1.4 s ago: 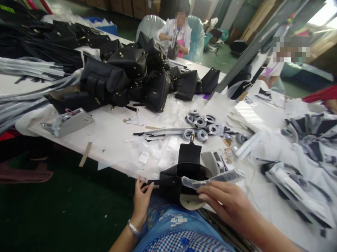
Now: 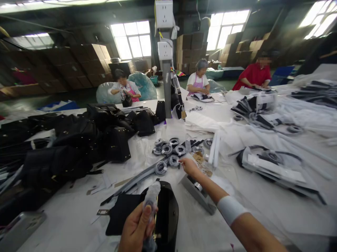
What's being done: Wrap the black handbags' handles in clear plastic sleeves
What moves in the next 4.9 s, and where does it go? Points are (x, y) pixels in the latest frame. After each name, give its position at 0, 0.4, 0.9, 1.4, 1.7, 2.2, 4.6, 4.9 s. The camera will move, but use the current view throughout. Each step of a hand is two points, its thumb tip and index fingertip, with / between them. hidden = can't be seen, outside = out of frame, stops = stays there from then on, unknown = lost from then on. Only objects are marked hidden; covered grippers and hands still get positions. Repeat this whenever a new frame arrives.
black handbag with plastic-wrapped handle: (158, 218) (154, 220) (150, 221) (143, 228) (155, 223) (166, 219) (146, 200) (151, 204)
small white paper wrap: hidden hidden (163, 194) (148, 208) (151, 208) (161, 205) hidden hidden
tan cardboard strip: (122, 183) (122, 183) (122, 183) (122, 183) (122, 183) (122, 183) (118, 178) (129, 159)
right hand: (177, 165)/(176, 163) (171, 161)/(172, 160) (166, 190)/(166, 197) (145, 205)/(145, 207) (151, 204)/(150, 210) (159, 219)/(158, 213) (118, 179)/(120, 177) (127, 162)/(130, 166)

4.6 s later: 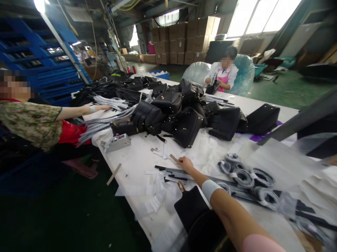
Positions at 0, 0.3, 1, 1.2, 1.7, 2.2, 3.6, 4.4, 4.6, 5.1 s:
black handbag with plastic-wrapped handle: (205, 228) (216, 250) outside outside outside outside outside outside outside outside
tan cardboard strip: (175, 160) (206, 161) outside outside outside outside outside outside outside hidden
right hand: (176, 161)/(177, 160) (207, 167)/(204, 170) outside outside outside outside outside outside outside outside

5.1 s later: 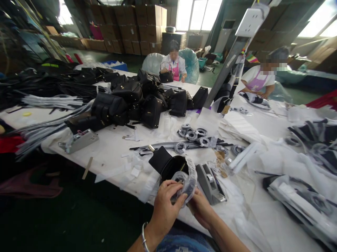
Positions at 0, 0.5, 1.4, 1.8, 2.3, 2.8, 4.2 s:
tan cardboard strip: hidden hidden (180, 178) (177, 180) (175, 178) (175, 178) (175, 182)
left hand: (185, 195)/(185, 187) (185, 188)/(184, 184) (186, 191)/(187, 186) (176, 180)/(178, 186) (185, 188)/(182, 182) (184, 187)/(182, 180) (181, 188)/(181, 182)
right hand: (183, 190)/(179, 189) (190, 189)/(184, 187) (190, 190)/(184, 182) (189, 189)/(182, 183) (187, 188)/(182, 182) (194, 187)/(185, 182) (183, 186)/(185, 184)

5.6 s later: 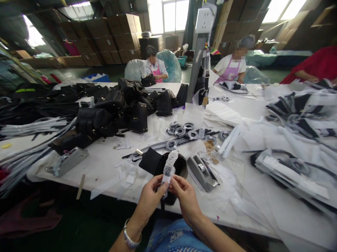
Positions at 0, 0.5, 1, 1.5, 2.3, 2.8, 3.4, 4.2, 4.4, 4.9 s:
small white paper wrap: (166, 180) (167, 178) (167, 177) (166, 178) (168, 183) (167, 183) (166, 182) (168, 179) (172, 176) (177, 165)
left hand: (168, 182)/(168, 176) (167, 180)/(164, 175) (167, 179)/(165, 175) (167, 179)/(166, 174) (170, 186)/(170, 180) (169, 185)/(169, 180) (167, 184)/(169, 180) (170, 181)/(165, 176) (165, 182)/(166, 176) (165, 189)/(166, 178)
right hand: (171, 179)/(168, 176) (211, 174)/(211, 176) (220, 180)/(218, 183) (208, 188)/(210, 192) (170, 181)/(173, 187) (169, 181)/(173, 185) (167, 181)/(175, 189) (169, 177)/(175, 165) (174, 173)/(177, 165) (179, 158)/(181, 152)

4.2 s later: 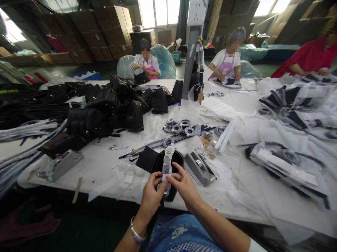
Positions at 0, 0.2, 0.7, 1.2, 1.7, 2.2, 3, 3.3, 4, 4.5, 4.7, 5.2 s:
black handbag with plastic-wrapped handle: (166, 173) (166, 174) (167, 174) (167, 173) (168, 172) (170, 170) (170, 170) (170, 170) (160, 172) (156, 170) stops
small white paper wrap: (166, 178) (170, 174) (175, 163) (169, 165) (169, 164) (169, 161) (169, 161) (169, 161) (157, 158) (143, 161) (136, 162) hidden
clear plastic sleeve: hidden hidden hidden hidden (223, 165) (227, 169) (212, 172) (185, 195) (145, 239) (146, 234) stops
left hand: (168, 180)/(163, 175) (164, 181)/(164, 175) (164, 187)/(164, 177) (161, 188)/(155, 179) (164, 193)/(159, 189) (169, 195)/(162, 191) (208, 165)/(211, 167) (182, 189)/(184, 188) (147, 232)/(149, 232) (148, 228)/(150, 226) (149, 224)/(152, 223) (149, 224)/(151, 224)
right hand: (167, 175)/(173, 163) (172, 171)/(175, 163) (177, 155)/(179, 150) (201, 170)/(200, 170) (220, 163)/(222, 162) (224, 166)/(225, 164) (218, 177)/(215, 179) (192, 191)/(188, 191) (151, 202)/(154, 208) (147, 203)/(149, 208) (145, 202)/(148, 210) (144, 204)/(147, 210)

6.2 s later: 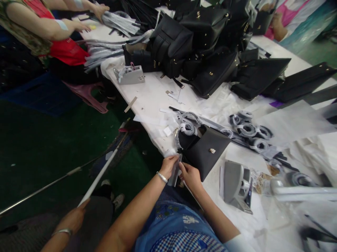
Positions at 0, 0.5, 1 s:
clear plastic sleeve: (174, 172) (176, 171) (175, 164)
left hand: (178, 155)/(179, 158) (177, 160)/(179, 164) (175, 162)/(179, 164)
right hand: (179, 163)/(177, 165) (179, 160)/(179, 166) (177, 156)/(178, 164)

